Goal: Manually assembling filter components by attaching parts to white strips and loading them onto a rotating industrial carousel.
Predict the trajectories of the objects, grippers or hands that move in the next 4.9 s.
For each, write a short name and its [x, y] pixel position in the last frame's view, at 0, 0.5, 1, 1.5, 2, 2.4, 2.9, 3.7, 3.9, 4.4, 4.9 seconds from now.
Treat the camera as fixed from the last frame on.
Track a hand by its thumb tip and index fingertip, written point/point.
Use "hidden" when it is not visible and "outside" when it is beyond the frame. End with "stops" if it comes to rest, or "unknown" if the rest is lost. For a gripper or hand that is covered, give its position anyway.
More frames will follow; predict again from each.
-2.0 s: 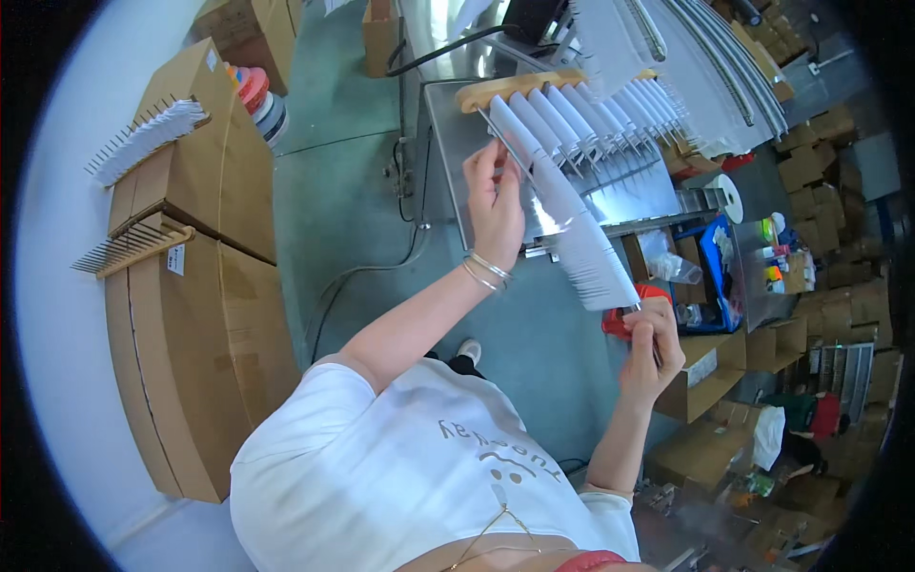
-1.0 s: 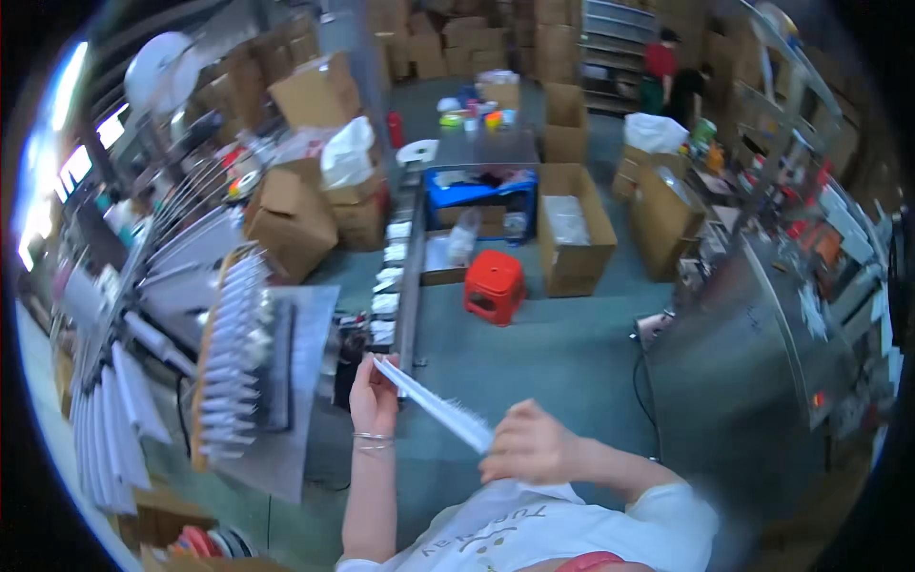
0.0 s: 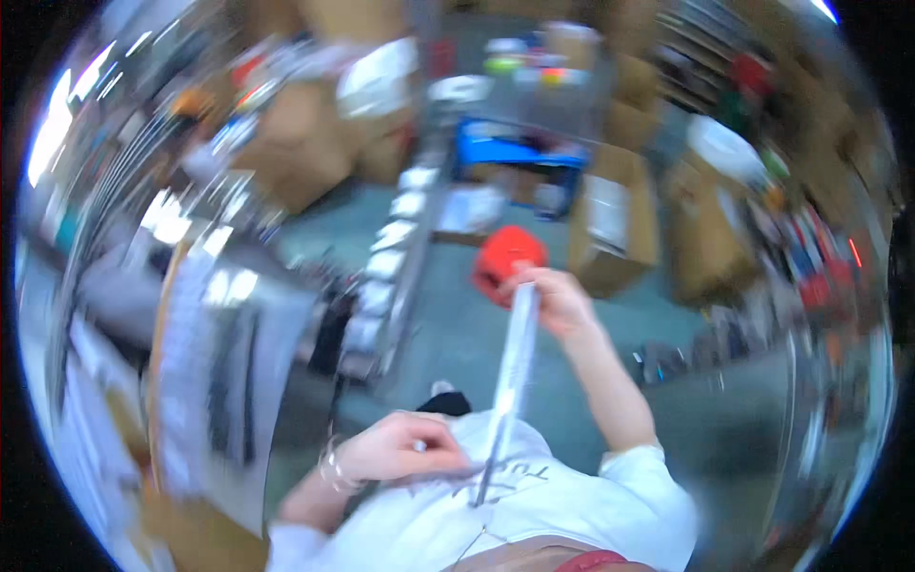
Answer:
long metal rod: [506, 393] [431, 251] [278, 132] [254, 86] [247, 112] [189, 147] [201, 154] [269, 116] [268, 120] [287, 122] [293, 124]
bunch of white strips: [512, 372] [420, 248] [279, 153] [259, 116] [236, 142] [165, 190] [140, 215] stops
left hand: [460, 455]/[458, 446] [377, 352]/[375, 352] [216, 216]/[204, 203] [169, 171]/[155, 145] [175, 206]/[134, 192] [238, 227]/[205, 217] [223, 243]/[207, 237] [186, 183]/[178, 187] [185, 183]/[177, 185] [208, 178]/[195, 197] [186, 176]/[181, 187]
right hand: [526, 271]/[515, 278] [483, 130]/[476, 148] [403, 32]/[385, 42] [411, 35]/[387, 36] [347, 77]/[330, 69] [233, 134]/[216, 126] [202, 156]/[194, 156] [393, 71]/[355, 77] [399, 73]/[359, 79] [405, 75]/[377, 84] [413, 82]/[386, 90]

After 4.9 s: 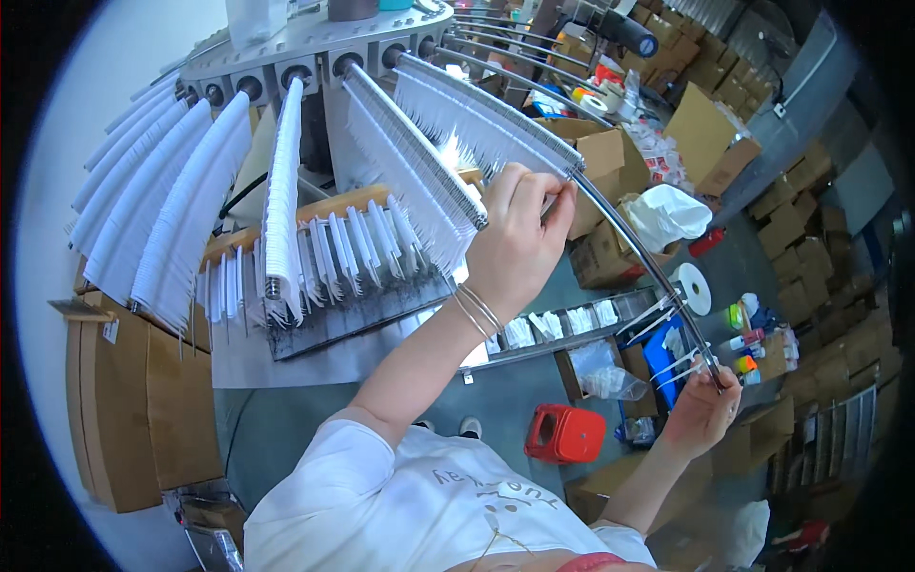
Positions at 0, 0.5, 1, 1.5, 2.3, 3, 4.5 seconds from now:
long metal rod: [659, 276] [660, 276] [644, 401] [447, 493] [303, 475] [252, 423] [238, 425]
bunch of white strips: hidden hidden hidden hidden hidden [243, 283] [246, 346]
left hand: [571, 189]/[559, 195] [573, 196]/[553, 202] [607, 417]/[622, 347] [537, 440]/[551, 425] [218, 393]/[220, 380] [226, 280]/[237, 271] [235, 336]/[243, 325]
right hand: [737, 399]/[725, 380] [736, 401]/[727, 385] [705, 428]/[692, 425] [503, 513]/[561, 479] [343, 571]/[340, 553] [263, 481]/[266, 470] [243, 478]/[250, 472]

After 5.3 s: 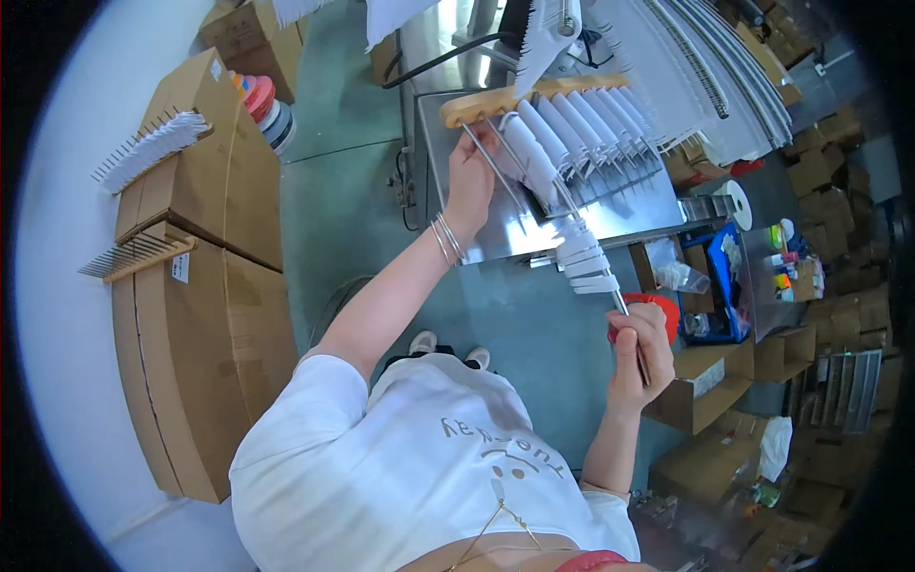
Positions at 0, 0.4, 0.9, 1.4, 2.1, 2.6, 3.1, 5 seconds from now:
long metal rod: [603, 269] [606, 262] [616, 262] [636, 265] [636, 254] [664, 360] [634, 383] [775, 161]
bunch of white strips: [563, 214] [563, 208] [593, 253] [613, 249] [616, 254] [661, 350] [643, 378] [774, 167]
left hand: [490, 131]/[496, 128] [498, 136]/[505, 134] [546, 197]/[550, 191] [531, 169]/[532, 163] [543, 169]/[546, 164] [653, 248]/[649, 263] [694, 326]/[691, 332] [753, 155]/[751, 147]
right hand: [623, 329]/[620, 322] [637, 327]/[627, 314] [663, 340]/[637, 330] [670, 325]/[651, 326] [695, 343]/[681, 320] [640, 448]/[654, 442] [696, 389]/[702, 380] [801, 171]/[796, 166]

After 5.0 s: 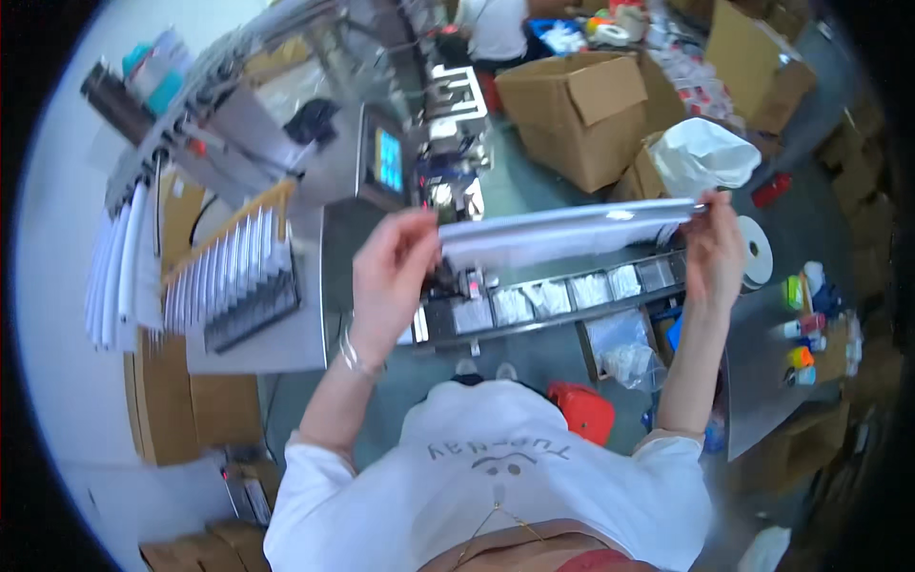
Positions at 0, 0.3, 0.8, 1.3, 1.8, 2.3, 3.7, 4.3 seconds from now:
long metal rod: [572, 214] [480, 161] [469, 95] [466, 0] [460, 10] [408, 9] [455, 14] [460, 18]
bunch of white strips: [569, 233] [467, 180] [451, 111] [464, 20] [434, 20] [358, 35] [292, 58] [292, 58]
left hand: [432, 241]/[433, 224] [359, 188]/[343, 169] [350, 122]/[326, 111] [352, 40]/[344, 19] [332, 52]/[318, 24] [337, 80]/[313, 82] [364, 39]/[353, 45] [391, 39]/[381, 44]
right hand: [724, 203]/[709, 193] [666, 158]/[655, 153] [627, 112]/[621, 98] [591, 17]/[587, 6] [549, 7]/outside [463, 6]/outside [536, 11]/[532, 12] [572, 17]/[552, 11]

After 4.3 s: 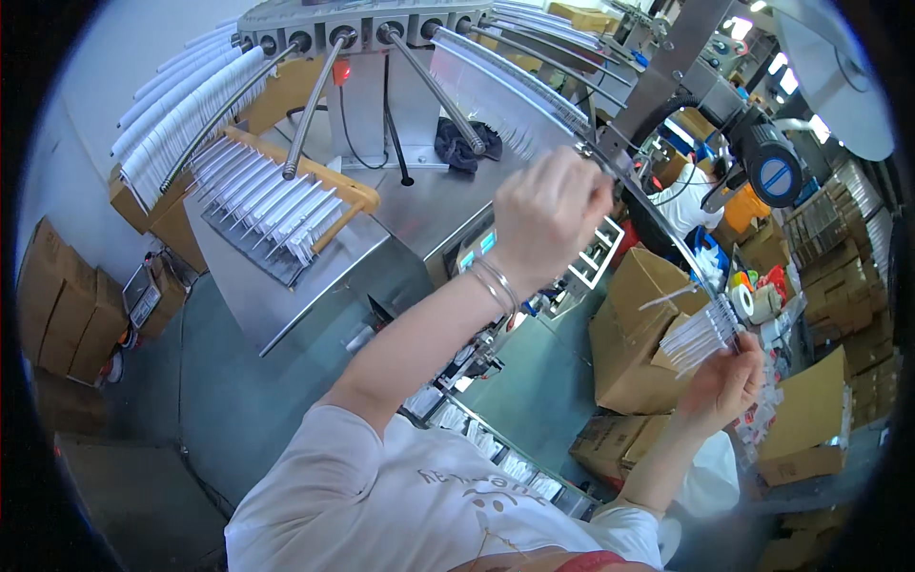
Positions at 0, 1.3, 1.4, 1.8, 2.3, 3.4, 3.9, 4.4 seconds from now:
long metal rod: [679, 243] [287, 429] [264, 429] [188, 349] [158, 244] [165, 240] [173, 220] [143, 267]
bunch of white strips: hidden hidden hidden hidden [244, 172] [177, 272] [255, 269] [185, 310]
left hand: [606, 195]/[592, 193] [374, 392]/[389, 386] [340, 399]/[352, 389] [192, 343]/[202, 300] [233, 161]/[255, 160] [198, 213]/[207, 206] [246, 160]/[262, 161] [193, 206]/[196, 217]
right hand: [749, 366]/[744, 340] [225, 439]/[241, 446] [207, 440]/[224, 447] [139, 418]/[162, 411] [99, 281]/[116, 288] [122, 269]/[127, 274] [141, 244]/[152, 251] [95, 316]/[112, 324]

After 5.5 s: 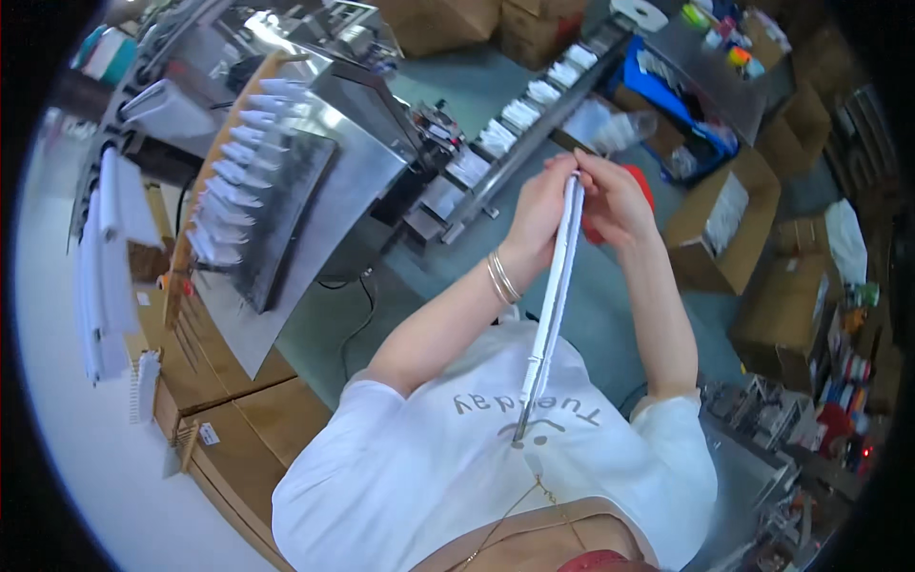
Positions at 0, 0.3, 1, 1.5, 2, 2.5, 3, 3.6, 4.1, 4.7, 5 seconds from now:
long metal rod: [550, 307] [574, 267] [537, 14] outside outside outside outside outside outside outside outside
bunch of white strips: [555, 290] [577, 261] [550, 30] outside outside outside outside outside outside outside outside
left hand: [569, 157]/[587, 182] [535, 176]/[543, 186] [452, 56]/[453, 51] outside outside outside outside outside outside [215, 6]/[189, 31] [241, 7]/[213, 28]
right hand: [583, 152]/[578, 165] [606, 137]/[597, 142] outside outside outside outside outside outside outside outside outside

